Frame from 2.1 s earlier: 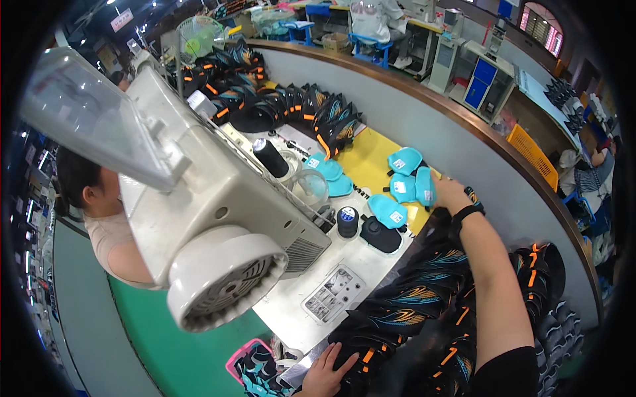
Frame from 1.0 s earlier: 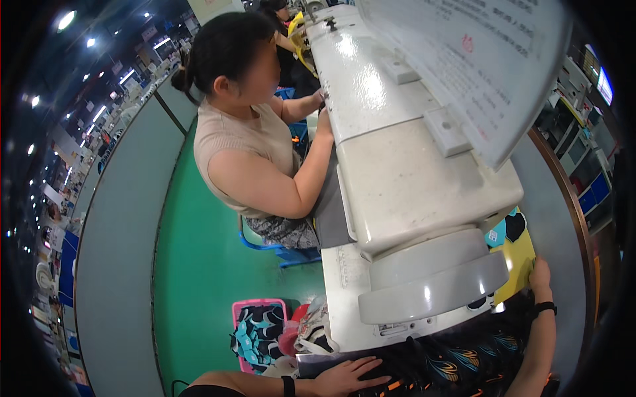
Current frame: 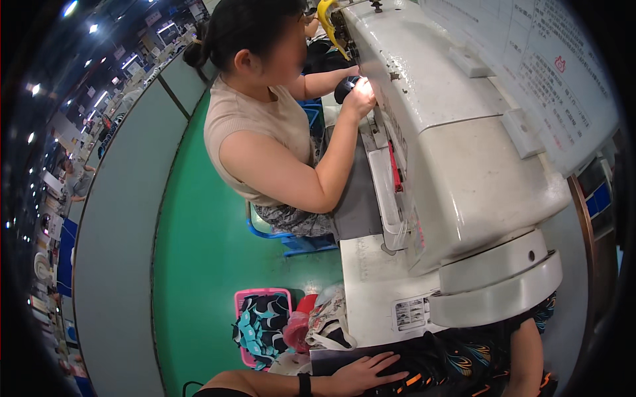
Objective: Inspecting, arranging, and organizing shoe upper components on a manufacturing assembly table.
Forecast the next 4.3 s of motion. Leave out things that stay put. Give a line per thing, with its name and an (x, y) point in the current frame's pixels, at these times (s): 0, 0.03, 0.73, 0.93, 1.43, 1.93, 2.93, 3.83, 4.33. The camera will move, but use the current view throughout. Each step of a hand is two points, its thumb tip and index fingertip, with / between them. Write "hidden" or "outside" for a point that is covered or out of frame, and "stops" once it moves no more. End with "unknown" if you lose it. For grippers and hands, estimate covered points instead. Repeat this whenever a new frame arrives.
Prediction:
long nested stack of black shoe uppers: (452, 359) (452, 359) (449, 366) (453, 363) (453, 358) (456, 356) (461, 359) (475, 315) (471, 290)
left hand: (371, 384)/(408, 374) (371, 384)/(408, 374) (376, 381)/(408, 371) (366, 379)/(408, 367) (382, 378)/(418, 365) (385, 376)/(423, 354) (400, 372)/(433, 356) (393, 339)/(440, 329) (391, 309)/(433, 295)
right hand: (493, 267)/(499, 256) (494, 265)/(500, 255) (529, 298)/(544, 277) (532, 313)/(547, 292) (523, 335)/(542, 301) (520, 319)/(532, 294) (522, 317)/(535, 294) (540, 280)/(546, 276) (517, 256)/(525, 255)

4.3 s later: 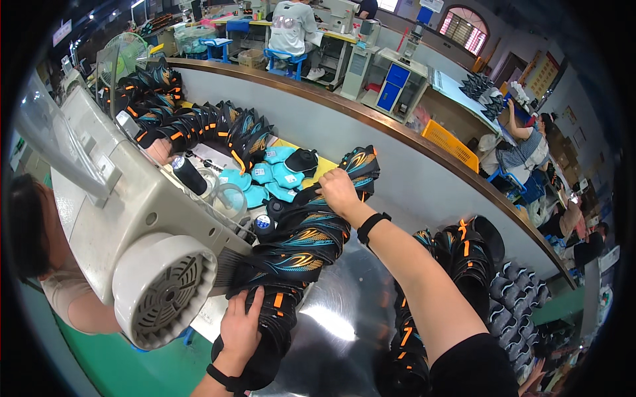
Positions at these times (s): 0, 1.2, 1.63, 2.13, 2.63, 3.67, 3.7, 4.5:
long nested stack of black shoe uppers: (296, 253) (286, 274) stops
black shoe upper with orange tab: hidden (403, 385) (397, 363) outside outside (350, 326) (355, 327) (341, 327)
black shoe upper with orange tab: hidden hidden hidden hidden hidden (401, 381) (401, 381) (379, 377)
left hand: (249, 323)/(260, 289) (277, 379)/(287, 361) (379, 362)/(375, 348) outside outside/(346, 396) (347, 321)/(349, 311) (350, 317)/(353, 308) (389, 355)/(385, 357)
right hand: (317, 193)/(323, 186) (432, 353)/(434, 339) (405, 372)/(410, 366) (399, 379)/(392, 376) (360, 395)/(358, 392) (411, 372)/(418, 359) (411, 373)/(420, 358) (400, 383)/(403, 362)

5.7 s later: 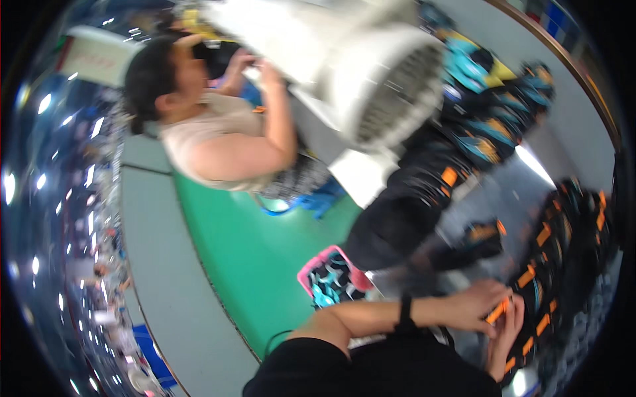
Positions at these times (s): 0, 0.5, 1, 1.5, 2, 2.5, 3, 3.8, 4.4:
black shoe upper with orange tab: (487, 323) (452, 290) (469, 258) (471, 253) (470, 242) (467, 236) stops
black shoe upper with orange tab: hidden (516, 301) (516, 301) (516, 301) (516, 301) (492, 302) (487, 305) (471, 318) (468, 317)
left hand: (491, 334)/(509, 291) (465, 268)/(470, 262) (499, 243)/(501, 229) (495, 236)/(497, 221) (497, 219)/(500, 207) (497, 296)/(510, 279) (494, 293)/(505, 277) (479, 308)/(481, 303) (479, 304)/(481, 300)
right hand: (510, 302)/(507, 299) (516, 309)/(521, 302) (529, 304)/(540, 286) (531, 302)/(541, 281) (533, 297)/(547, 276) (521, 297)/(526, 291) (513, 303)/(516, 301) (489, 312)/(489, 303) (485, 303)/(486, 303)

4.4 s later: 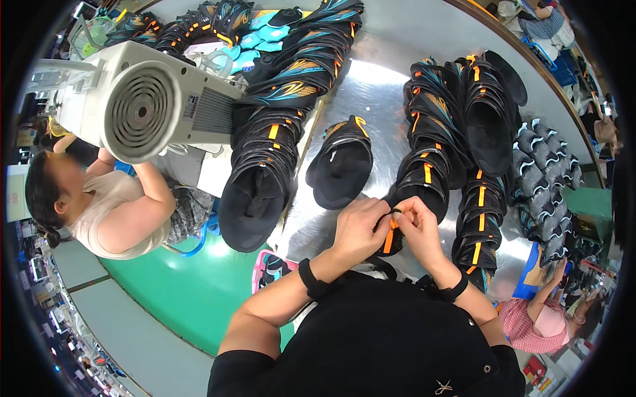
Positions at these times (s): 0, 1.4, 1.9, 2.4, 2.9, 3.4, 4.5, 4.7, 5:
black shoe upper with orange tab: (383, 236) (341, 176) (341, 176) (341, 176) hidden hidden hidden hidden hidden
black shoe upper with orange tab: (421, 187) (400, 227) (405, 242) (361, 223) (349, 183) (339, 183) stops
black shoe upper with orange tab: hidden (411, 177) (411, 177) (416, 185) (418, 196) (414, 226) (389, 251) (394, 248) (347, 226)
left hand: (386, 219)/(385, 215) (409, 202)/(404, 202) (416, 219)/(411, 215) (347, 214)/(358, 189) (342, 161)/(342, 139) (404, 191)/(403, 190) (403, 216)/(396, 214) (405, 217)/(398, 202) (343, 213)/(350, 188)
right hand: (395, 215)/(396, 214) (437, 200)/(432, 193) (425, 219)/(426, 220) (419, 202)/(422, 192) (445, 195)/(445, 184) (437, 225)/(440, 217) (414, 211)/(412, 205) (414, 197)/(413, 199) (411, 191)/(413, 182)

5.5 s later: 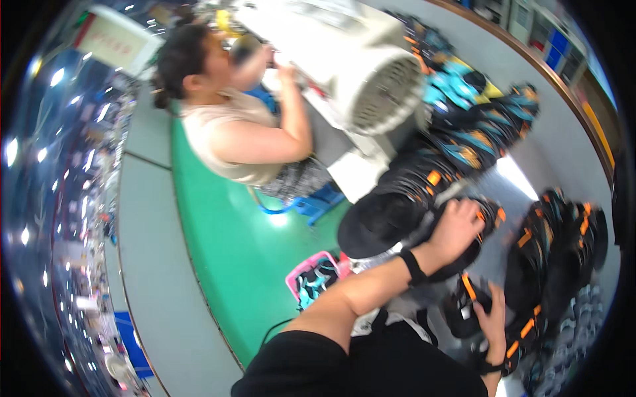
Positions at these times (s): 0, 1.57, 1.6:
black shoe upper with orange tab: (467, 306) (459, 328) (456, 326)
left hand: (472, 230)/(473, 224) (478, 311)/(476, 302) (477, 310)/(475, 299)
right hand: (477, 308)/(491, 284) (480, 311)/(481, 310) (478, 306)/(480, 306)

